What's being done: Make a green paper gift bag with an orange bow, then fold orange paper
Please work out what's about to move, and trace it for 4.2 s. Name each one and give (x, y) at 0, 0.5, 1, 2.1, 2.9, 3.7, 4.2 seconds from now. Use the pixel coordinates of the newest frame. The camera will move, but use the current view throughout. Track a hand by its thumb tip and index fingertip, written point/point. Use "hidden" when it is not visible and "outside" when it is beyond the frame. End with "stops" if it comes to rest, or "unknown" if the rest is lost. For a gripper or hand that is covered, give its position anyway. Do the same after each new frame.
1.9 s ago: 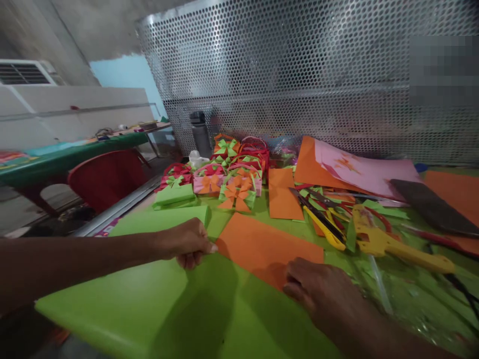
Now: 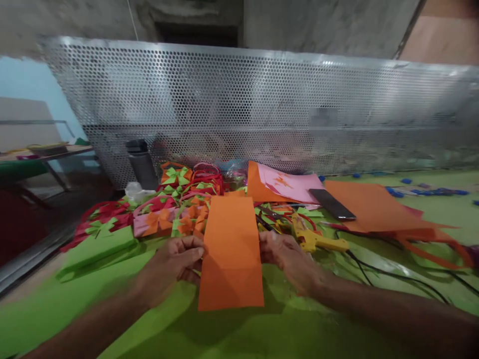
folded orange paper sheet: (231, 253) (235, 271) (237, 271) (214, 287) (216, 286) (218, 283) (214, 286)
left hand: (212, 250)/(207, 254) (224, 257)/(222, 255) (221, 251)/(220, 265) (215, 312)/(214, 325) (216, 317)/(218, 329) (220, 304)/(215, 317) (227, 300)/(225, 318)
right hand: (265, 233)/(249, 251) (249, 266)/(246, 256) (251, 258)/(252, 262) (257, 314)/(252, 311) (253, 304)/(264, 311) (268, 296)/(280, 304) (260, 296)/(273, 308)

